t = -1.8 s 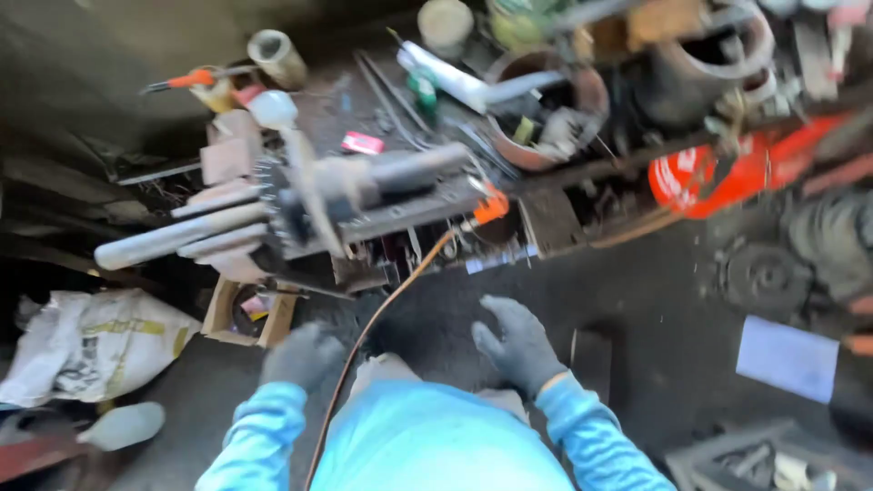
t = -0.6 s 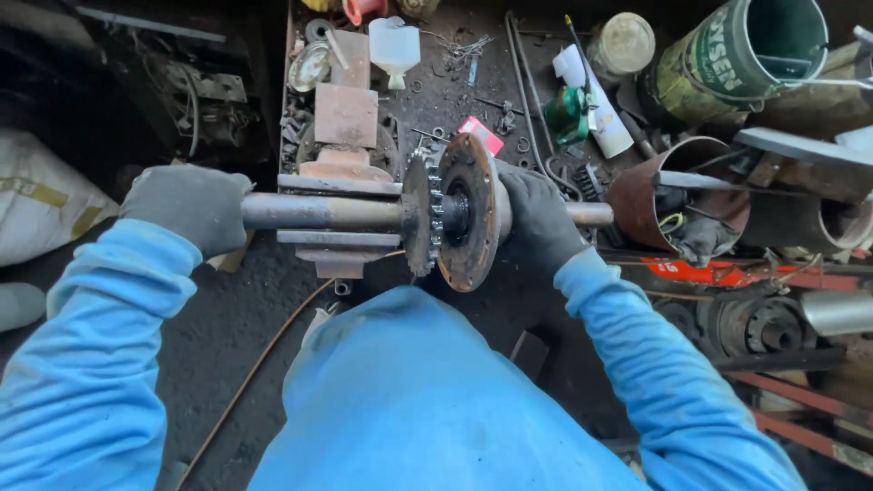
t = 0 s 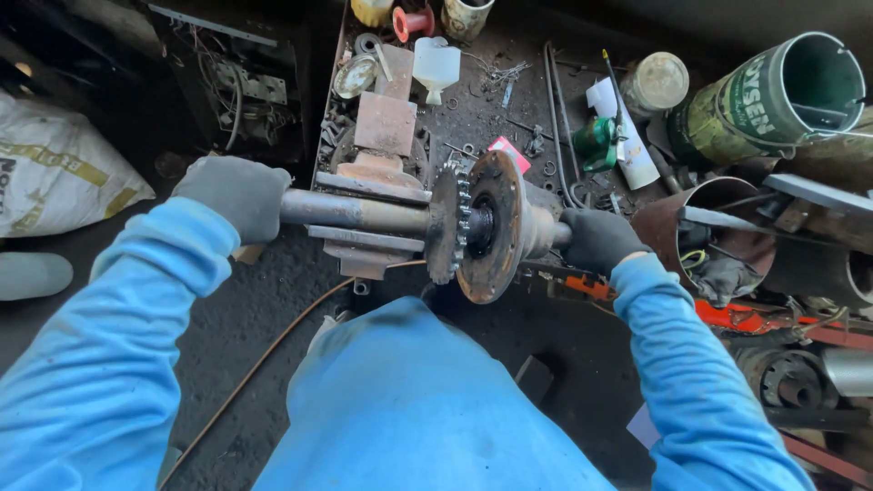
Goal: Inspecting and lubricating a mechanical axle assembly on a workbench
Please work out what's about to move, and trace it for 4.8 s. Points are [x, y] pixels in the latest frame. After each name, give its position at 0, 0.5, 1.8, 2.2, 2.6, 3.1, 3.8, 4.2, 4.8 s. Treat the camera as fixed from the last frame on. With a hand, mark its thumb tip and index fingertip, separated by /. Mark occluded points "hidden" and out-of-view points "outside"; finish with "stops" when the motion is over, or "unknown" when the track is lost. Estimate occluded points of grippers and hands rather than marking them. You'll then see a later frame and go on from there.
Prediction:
steel axle assembly with sprocket and rusty flanged hub: [462, 225] [461, 223] [459, 216] [463, 221] [472, 215] [474, 216] [477, 215] [472, 218] [468, 221]
left hand: [266, 208]/[267, 199] [270, 213]/[271, 205] [278, 208]/[277, 194] [276, 212]/[278, 202] [281, 211]/[280, 204] [280, 218]/[280, 209] [288, 206]/[281, 194] [284, 224]/[283, 207] [283, 208]/[283, 195]
right hand: [564, 244]/[565, 232] [567, 238]/[569, 227] [563, 225]/[572, 214] [566, 237]/[571, 224] [568, 231]/[575, 221] [571, 239]/[574, 224] [568, 224]/[573, 212] [562, 236]/[565, 217] [561, 229]/[565, 217]

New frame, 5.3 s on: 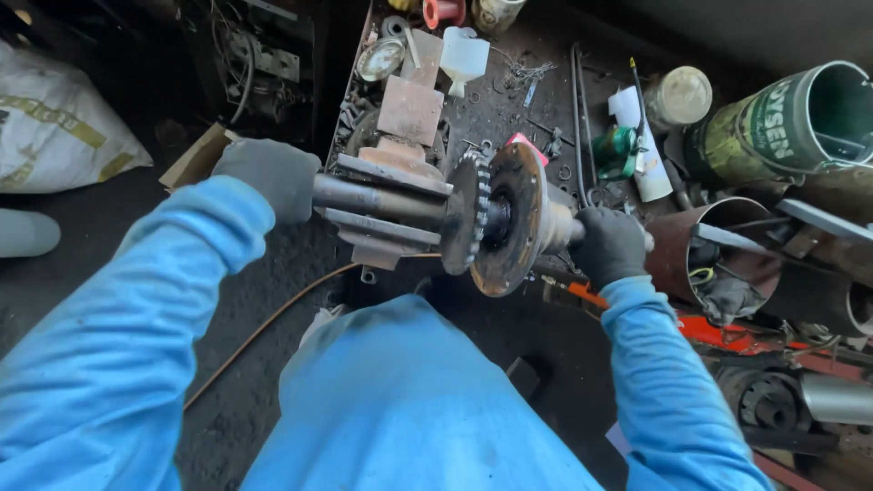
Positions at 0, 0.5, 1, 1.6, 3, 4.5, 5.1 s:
right hand: [573, 231]/[580, 223] [577, 240]/[578, 221] [573, 224]/[577, 213] [573, 226]/[578, 214] [565, 221]/[579, 207] [577, 230]/[578, 211] [571, 218]/[577, 201]

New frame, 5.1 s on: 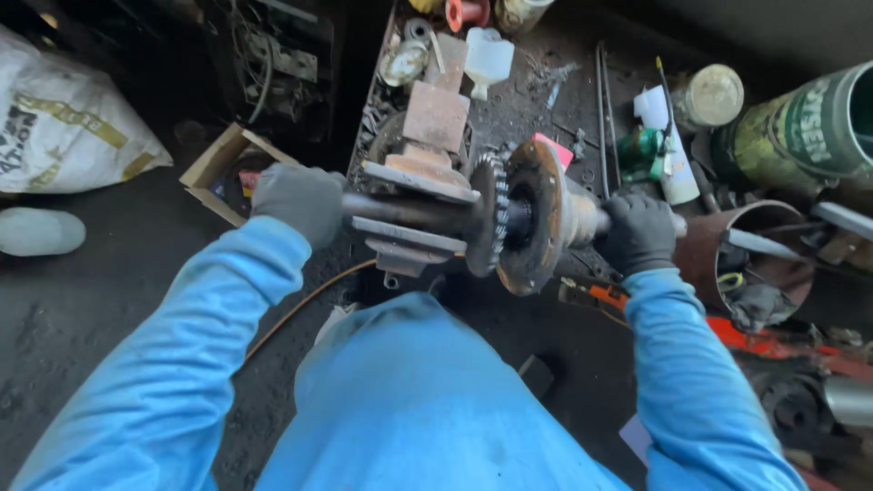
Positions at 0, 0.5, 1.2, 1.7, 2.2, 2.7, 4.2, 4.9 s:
steel axle assembly with sprocket and rusty flanged hub: [501, 218] [502, 212] [499, 212] [498, 211] [472, 214] [450, 201] [498, 213] [498, 219]
left hand: [327, 202]/[322, 194] [332, 197]/[329, 188] [325, 215]/[323, 208] [331, 203]/[325, 194] [317, 199]/[311, 194] [308, 193]/[293, 183] [332, 215]/[332, 209] [338, 216]/[334, 214]
right hand: [596, 226]/[603, 209] [598, 212]/[606, 201] [595, 228]/[598, 214] [595, 214]/[613, 189] [598, 228]/[603, 211] [601, 212]/[602, 206] [600, 219]/[607, 205] [607, 237]/[607, 217]

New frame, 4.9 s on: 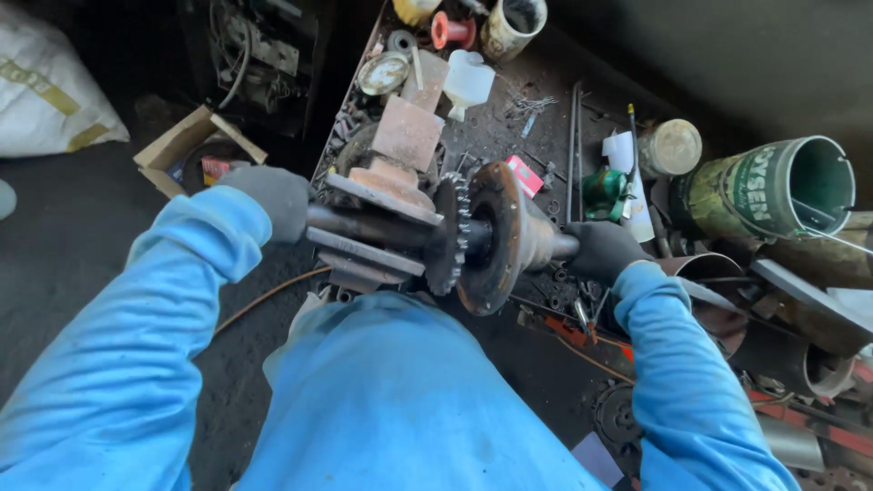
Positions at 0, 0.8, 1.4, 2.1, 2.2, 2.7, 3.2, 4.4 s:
right hand: [568, 264]/[569, 244] [567, 252]/[572, 238] [568, 252]/[566, 234] [567, 245]/[573, 232] [569, 255]/[566, 237] [569, 252]/[568, 237] [571, 251]/[568, 234] [566, 242]/[572, 227]

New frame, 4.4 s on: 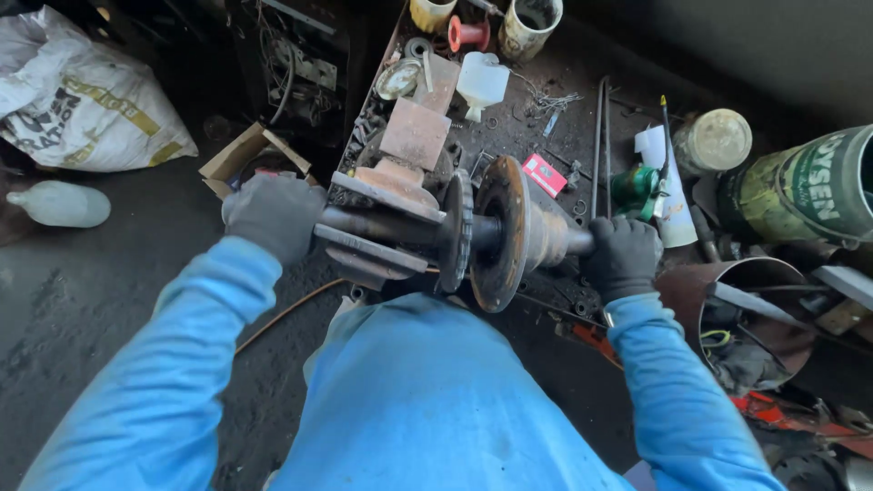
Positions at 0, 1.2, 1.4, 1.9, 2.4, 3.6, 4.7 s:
steel axle assembly with sprocket and rusty flanged hub: [467, 232] [465, 232] [469, 243] [460, 242] [465, 242] [464, 258] [472, 233]
left hand: [307, 212]/[311, 206] [299, 216]/[304, 208] [307, 208]/[313, 201] [310, 185]/[312, 179] [306, 193]/[307, 184] [317, 188]/[316, 177] [309, 222]/[305, 207]
right hand: [587, 241]/[593, 225] [588, 253]/[589, 235] [592, 267]/[595, 255] [585, 299]/[594, 283] [593, 296]/[598, 278] [576, 317]/[591, 311] [589, 255]/[592, 239]

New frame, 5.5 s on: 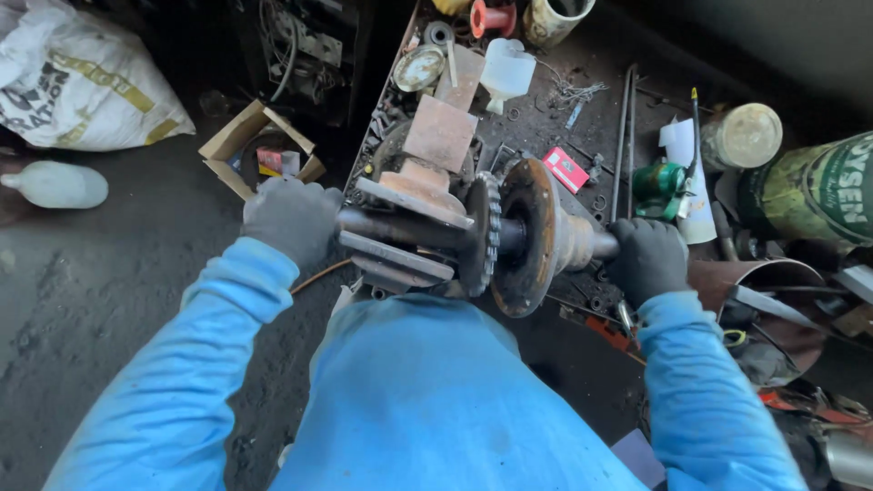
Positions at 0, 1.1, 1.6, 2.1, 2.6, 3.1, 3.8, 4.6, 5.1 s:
steel axle assembly with sprocket and rusty flanged hub: [492, 236] [497, 250] [520, 278] [462, 270] [423, 245] [402, 235] [400, 255] [397, 258] [404, 260]
left hand: [323, 222]/[320, 212] [325, 210]/[332, 202] [327, 206]/[324, 191] [149, 159]/[155, 155] [134, 156]/[127, 142] [141, 147]/[131, 141] [144, 173]/[138, 157] [146, 146]/[151, 128] [128, 222]/[149, 171]
right hand: [610, 255]/[609, 236] [605, 293]/[614, 278] [619, 339]/[625, 311] [601, 317]/[617, 296] [564, 290]/[579, 273] [557, 295]/[575, 283] [557, 290]/[568, 279] [551, 292]/[568, 289] [542, 329]/[558, 291]

